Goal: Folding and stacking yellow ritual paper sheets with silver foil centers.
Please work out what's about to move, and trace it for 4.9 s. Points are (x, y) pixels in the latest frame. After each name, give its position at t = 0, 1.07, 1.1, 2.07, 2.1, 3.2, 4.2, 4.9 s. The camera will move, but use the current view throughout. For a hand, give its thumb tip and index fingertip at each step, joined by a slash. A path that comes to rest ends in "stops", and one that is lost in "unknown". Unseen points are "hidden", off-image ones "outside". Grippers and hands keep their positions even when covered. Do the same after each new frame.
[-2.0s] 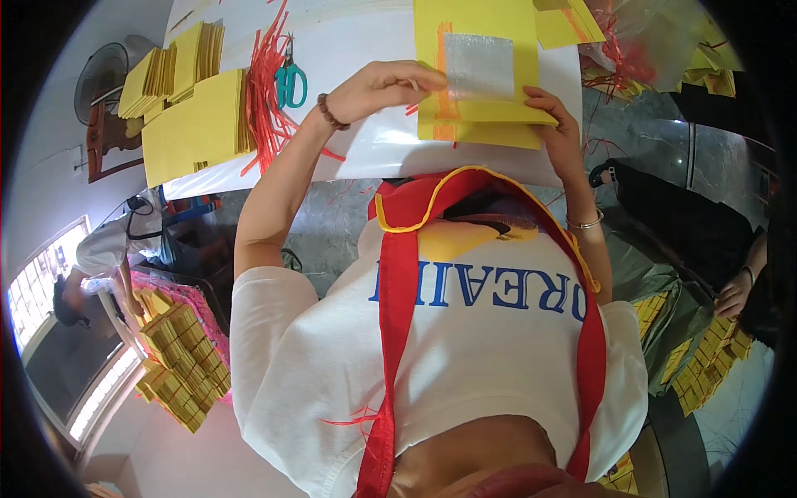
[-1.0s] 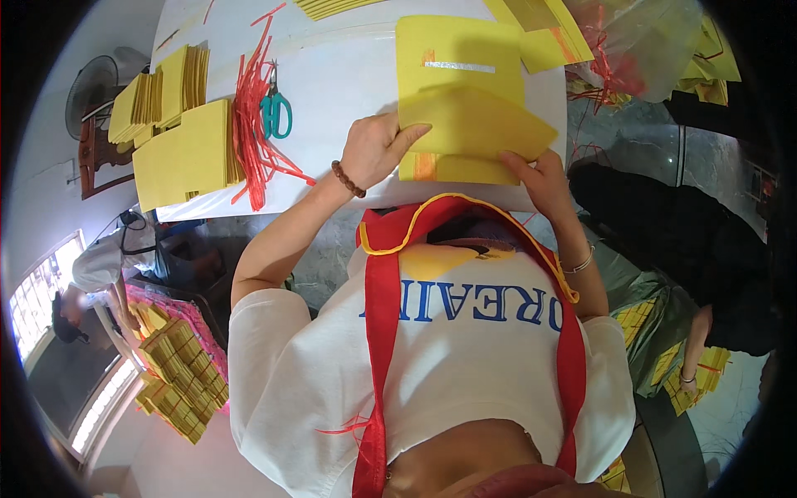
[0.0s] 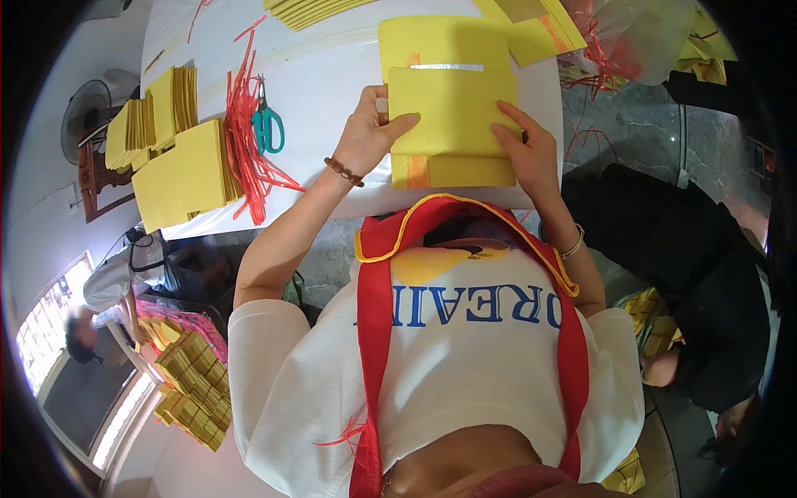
yellow paper sheet with silver foil: (452, 111) (453, 113) (453, 113) outside outside outside hidden hidden
yellow paper sheet with silver foil: (445, 52) (445, 52) (445, 52) (445, 52) (445, 52) (445, 52) (451, 102) (452, 99)
left hand: (412, 116)/(398, 102) (460, 148)/(469, 101) (459, 148)/(469, 101) outside outside (321, 5)/outside (423, 169)/(428, 151) (419, 139)/(419, 141)
right hand: (496, 129)/(498, 108) (469, 187)/(474, 145) (469, 187)/(474, 144) (544, 141)/(525, 131) (541, 142)/(522, 132) (548, 133)/(529, 122) (517, 134)/(502, 133) (530, 134)/(505, 125)

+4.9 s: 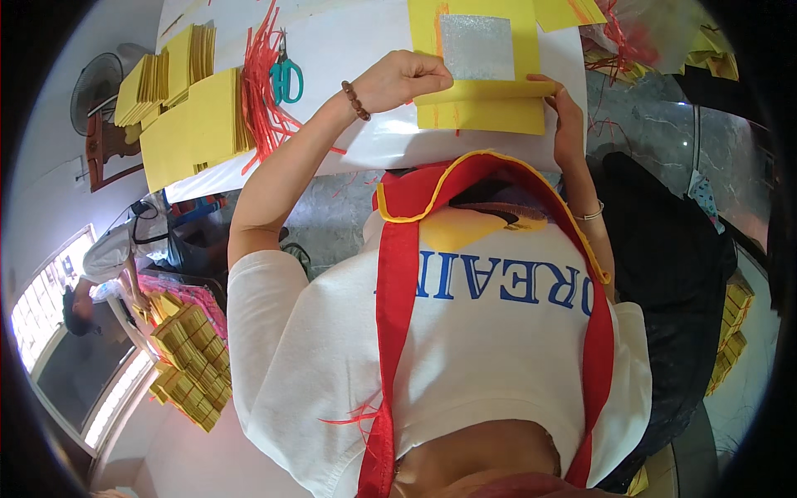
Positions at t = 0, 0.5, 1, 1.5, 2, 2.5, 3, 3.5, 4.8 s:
yellow paper sheet with silver foil: (478, 52) (477, 52) (478, 53) (475, 53) (476, 50) (478, 56) (474, 75) (475, 64) (475, 65)
left hand: (446, 84)/(445, 89) (444, 82)/(446, 89) (447, 113)/(481, 97) (441, 134)/(472, 104) (444, 97)/(443, 77) (418, 80)/(441, 61) (419, 109)/(429, 98) (426, 64)/(422, 58) (489, 90)/(488, 46)
right hand: (556, 90)/(531, 81) (529, 108)/(529, 80) (529, 93)/(528, 79) (529, 89)/(527, 75) (529, 94)/(527, 79) (529, 96)/(534, 72) (528, 124)/(522, 108) (522, 81)/(527, 54) (486, 132)/(501, 87)

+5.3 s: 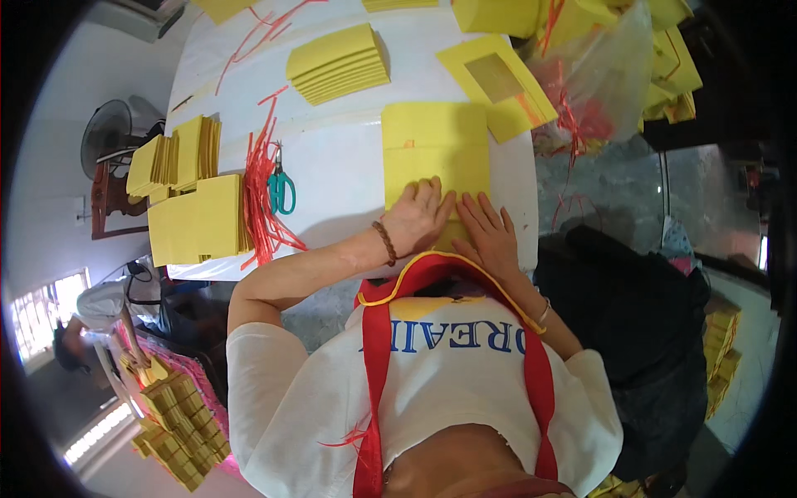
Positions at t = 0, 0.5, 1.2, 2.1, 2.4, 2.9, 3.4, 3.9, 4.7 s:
yellow paper sheet with silver foil: (436, 182) (378, 66) (341, 46) (345, 52) (346, 52) (351, 51) (355, 36) (419, 10) (428, 12)
stack of folded yellow papers: (339, 67) (339, 67) (339, 67) (346, 63) (346, 61) (350, 57) (353, 37) (418, 15) (427, 14)
left hand: (438, 219)/(447, 189) (341, 95)/(355, 65) (335, 57)/(340, 42) (328, 66)/(331, 72) (326, 67)/(331, 70) (329, 63)/(327, 66) (331, 50)/(328, 44) (396, 13)/(404, 17) outside/(356, 4)
right hand: (453, 243)/(466, 205) (520, 180)/(510, 169) (434, 61)/(430, 57) (377, 62)/(393, 51) (379, 65)/(392, 55) (382, 66)/(386, 62) (395, 47)/(417, 34) (452, 17)/(454, 22) (441, 41)/(442, 29)

